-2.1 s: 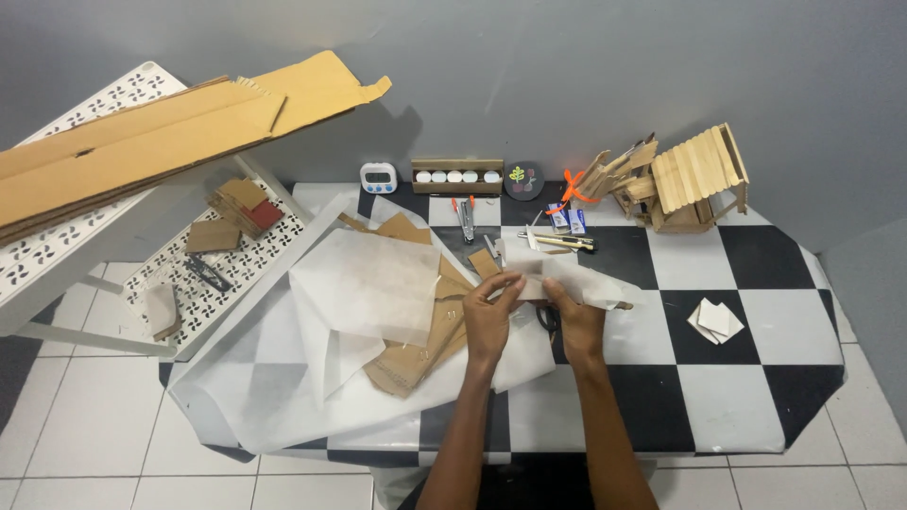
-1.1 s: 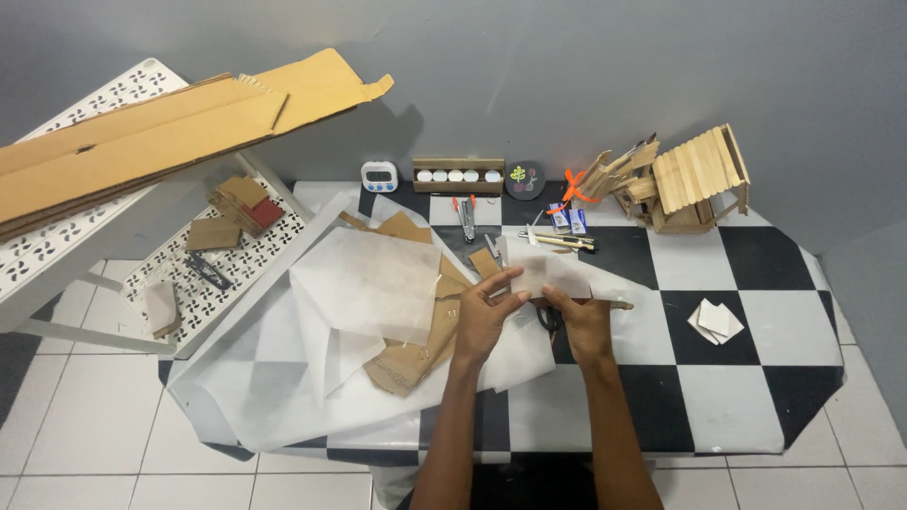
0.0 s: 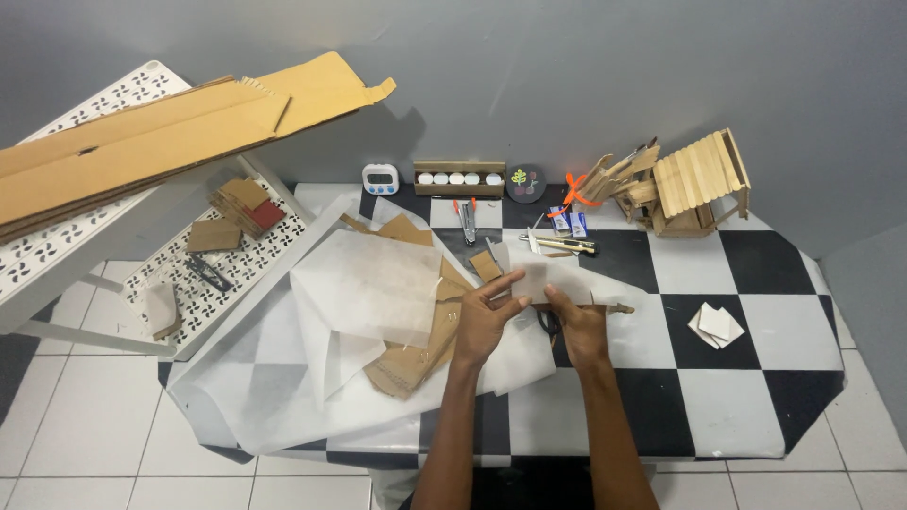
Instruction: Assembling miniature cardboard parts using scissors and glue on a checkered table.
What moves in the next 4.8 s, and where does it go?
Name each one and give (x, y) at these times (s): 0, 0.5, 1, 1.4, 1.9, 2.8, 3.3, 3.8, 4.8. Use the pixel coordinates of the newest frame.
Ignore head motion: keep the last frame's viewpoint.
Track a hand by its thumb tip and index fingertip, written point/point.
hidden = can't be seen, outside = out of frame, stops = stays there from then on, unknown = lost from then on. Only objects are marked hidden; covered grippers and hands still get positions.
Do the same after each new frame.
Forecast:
small cardboard square: (530, 283) (535, 285) (535, 283) (532, 282) (526, 280) (518, 278) (513, 205) (506, 219) (497, 258)
small translucent white sheet: (564, 276) (565, 274) (563, 274) (562, 274) (560, 273) (543, 268) (537, 209) (538, 193) (529, 257)
black-handled scissors: (548, 317) (548, 317) (548, 317) (548, 317) (548, 317) (548, 317) (543, 293) (543, 314) (536, 323)
left hand: (530, 304)/(520, 270) (533, 304)/(527, 271) (535, 304)/(527, 269) (532, 302)/(522, 268) (515, 282)/(513, 262) (516, 295)/(507, 261) (514, 221)/(504, 185) (510, 236)/(494, 203) (502, 275)/(487, 240)
right hand: (544, 285)/(557, 261) (545, 272)/(560, 256) (544, 271)/(569, 262) (539, 272)/(563, 264) (537, 276)/(554, 264) (579, 273)/(549, 292) (542, 309)/(552, 286) (530, 348)/(525, 312) (532, 353)/(523, 321)

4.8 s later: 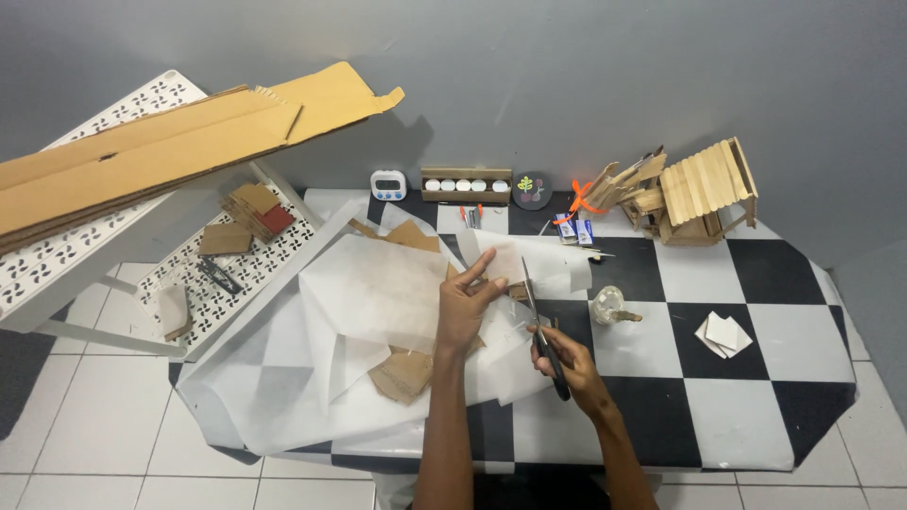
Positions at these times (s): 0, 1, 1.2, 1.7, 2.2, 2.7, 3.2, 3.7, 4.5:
small cardboard square: (502, 265) (508, 268) (508, 268) (509, 270) (515, 270) (516, 272) (522, 278) (496, 253) (504, 258)
small translucent white sheet: (534, 264) (537, 265) (536, 266) (536, 265) (544, 267) (546, 262) (558, 260) (512, 260) (490, 278)
black-handled scissors: (540, 330) (539, 325) (538, 325) (538, 324) (540, 323) (540, 320) (542, 313) (566, 337) (595, 306)
left hand: (507, 281)/(493, 246) (509, 284)/(495, 248) (509, 285)/(495, 250) (510, 283)/(496, 251) (514, 289)/(501, 255) (512, 293)/(499, 261) (521, 297)/(511, 263) (490, 268)/(495, 230) (485, 274)/(502, 241)
right hand: (537, 359)/(528, 328) (538, 354)/(528, 326) (538, 353)/(528, 325) (535, 354)/(529, 325) (534, 350)/(529, 321) (532, 349)/(530, 319) (533, 345)/(531, 317) (580, 370)/(557, 347) (620, 341)/(589, 319)

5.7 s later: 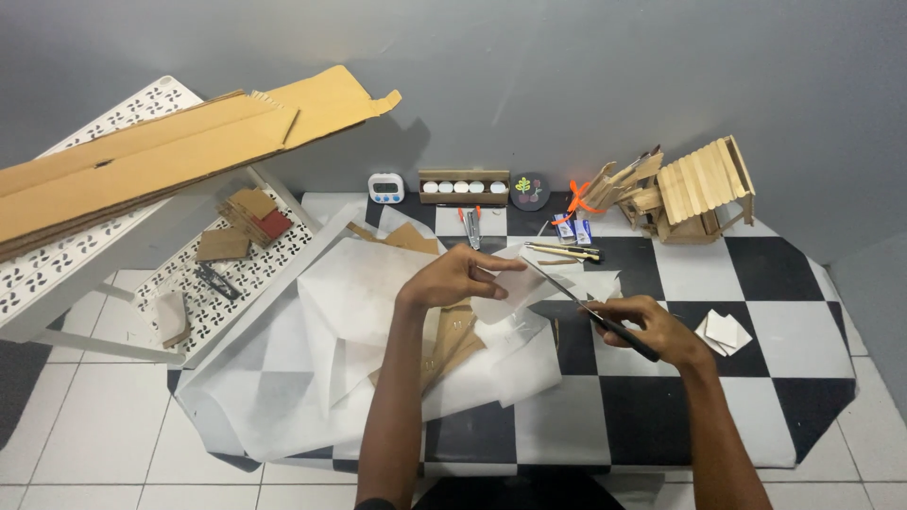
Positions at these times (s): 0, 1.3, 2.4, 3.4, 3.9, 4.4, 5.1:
small cardboard square: (517, 280) (519, 292) (524, 302) (507, 296) (528, 247) (532, 234) (516, 250)
small translucent white sheet: (540, 283) (519, 293) (558, 262) stops
black-handled scissors: (587, 309) (571, 312) (542, 302) stops
small clear glue cup: (609, 297) (609, 297) (609, 297) (608, 292) (533, 272) (543, 269) (517, 284)
wooden glue applicator stick: (628, 315) (628, 315) (628, 315) (633, 286) (562, 275) (570, 285) (534, 298)
left hand: (504, 295)/(524, 261) (500, 304)/(522, 274) (521, 318)/(514, 288) (515, 311)/(506, 286) (519, 248)/(523, 234) (530, 246)/(530, 227) (504, 261)/(510, 239)
right hand: (601, 338)/(579, 309) (579, 340)/(566, 309) (528, 307)/(530, 304) (594, 301)/(623, 291) (533, 292)/(543, 262) (540, 294)/(559, 276) (530, 303)/(532, 302)

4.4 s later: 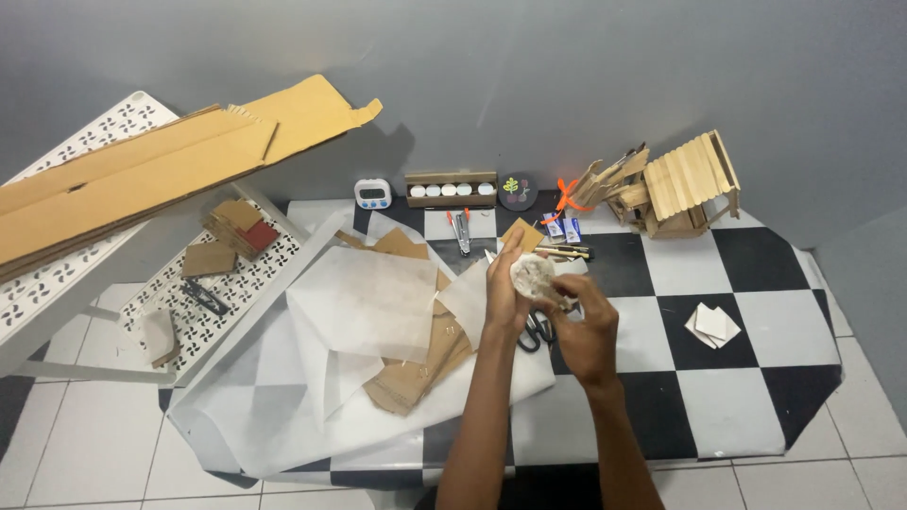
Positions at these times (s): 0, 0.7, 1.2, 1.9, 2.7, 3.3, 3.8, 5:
small cardboard square: (522, 237) (506, 253) (507, 256) (489, 264) (579, 264) (572, 149) (532, 263) (536, 273)
small clear glue cup: (533, 276) (508, 292) (507, 298) (502, 305) (613, 303) (619, 294) stops
wooden glue applicator stick: (560, 295) (524, 310) (521, 312) (542, 306) (637, 283) (659, 285) (602, 261) (592, 270)
left hand: (520, 249)/(519, 230) (494, 266)/(500, 242) (495, 273)/(502, 247) (485, 279)/(484, 255) (592, 288)/(587, 255) (577, 158)/(582, 149) (552, 272)/(540, 254) (553, 286)/(546, 274)
right hand: (532, 300)/(549, 281) (522, 310)/(523, 309) (518, 316)/(519, 315) (555, 310)/(563, 302) (653, 299)/(642, 295) (679, 294)/(670, 297) (622, 282)/(626, 267) (616, 290)/(622, 278)

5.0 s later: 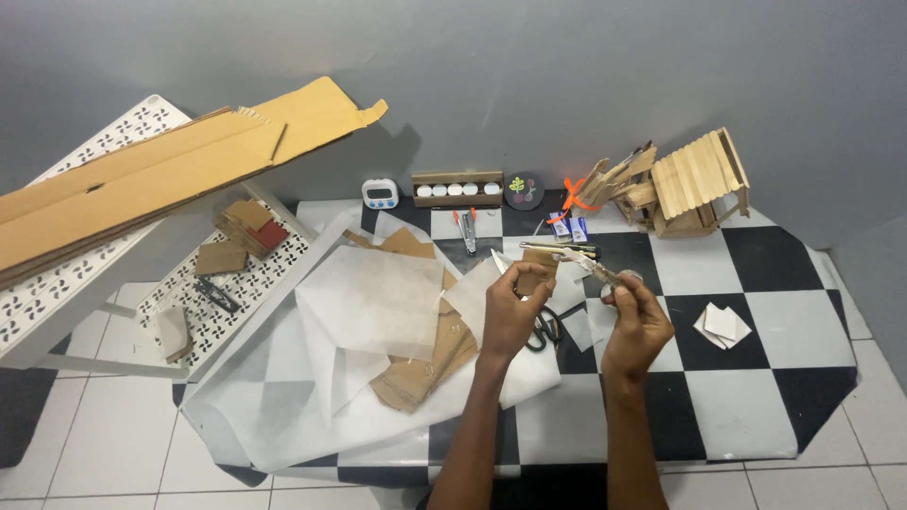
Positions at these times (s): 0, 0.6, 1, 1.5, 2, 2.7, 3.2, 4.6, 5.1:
small cardboard square: (537, 271) (535, 276) (516, 268) (507, 267) (503, 263) (503, 267) stops
wooden glue applicator stick: (594, 268) (578, 279) (587, 285) (565, 290) (563, 293) (568, 287) (555, 298) (550, 301) (548, 302)
left hand: (555, 284)/(547, 272) (552, 287)/(543, 276) (520, 282)/(520, 263) (516, 278)/(511, 254) (508, 276)/(504, 252) (507, 275)/(473, 264) (503, 268)/(508, 275) (501, 275)/(504, 287) (508, 272)/(512, 285)
right hand: (618, 288)/(624, 276) (601, 294)/(605, 282) (607, 301)/(611, 288) (589, 304)/(590, 293) (586, 304)/(585, 293) (594, 302)/(583, 296) (573, 312)/(573, 297) (569, 306)/(560, 307) (569, 306)/(560, 309)

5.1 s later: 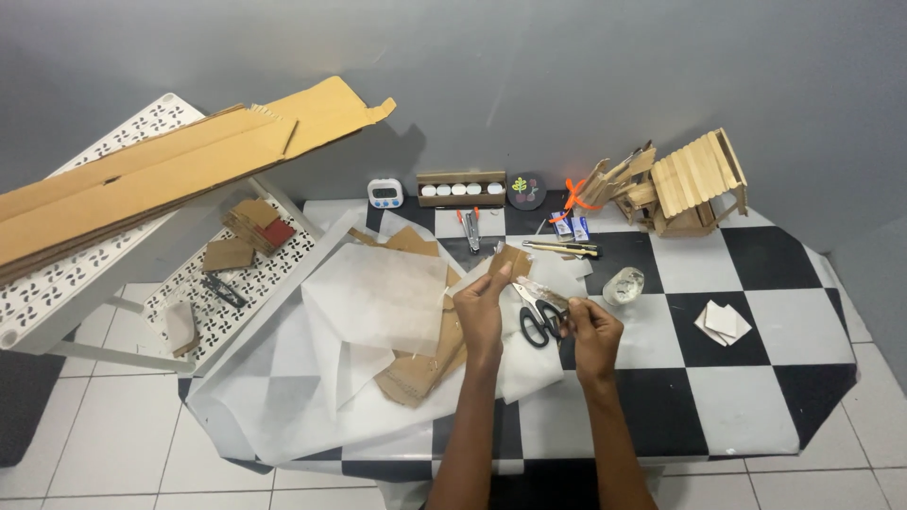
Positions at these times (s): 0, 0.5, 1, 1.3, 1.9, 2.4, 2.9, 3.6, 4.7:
small cardboard square: (510, 264) (506, 265) (510, 267) (511, 268) (515, 281) (521, 277) (528, 281) (517, 281) (514, 276)
wooden glue applicator stick: (551, 296) (548, 295) (581, 288) (584, 287) (574, 295) (568, 293) (559, 289) (555, 297) (566, 293)
left hand: (512, 264)/(516, 277) (503, 269)/(507, 280) (513, 270)/(512, 271) (516, 275)/(506, 267) (520, 283)/(510, 268) (522, 277)/(515, 267) (529, 278)/(521, 276) (519, 279)/(512, 278) (516, 278)/(507, 276)
right hand: (572, 300)/(563, 303) (567, 306)/(569, 293) (599, 304)/(601, 291) (602, 306)/(604, 293) (597, 306)/(595, 295) (594, 303)/(582, 301) (581, 299)/(571, 301) (578, 300)/(569, 302) (584, 305)/(587, 294)

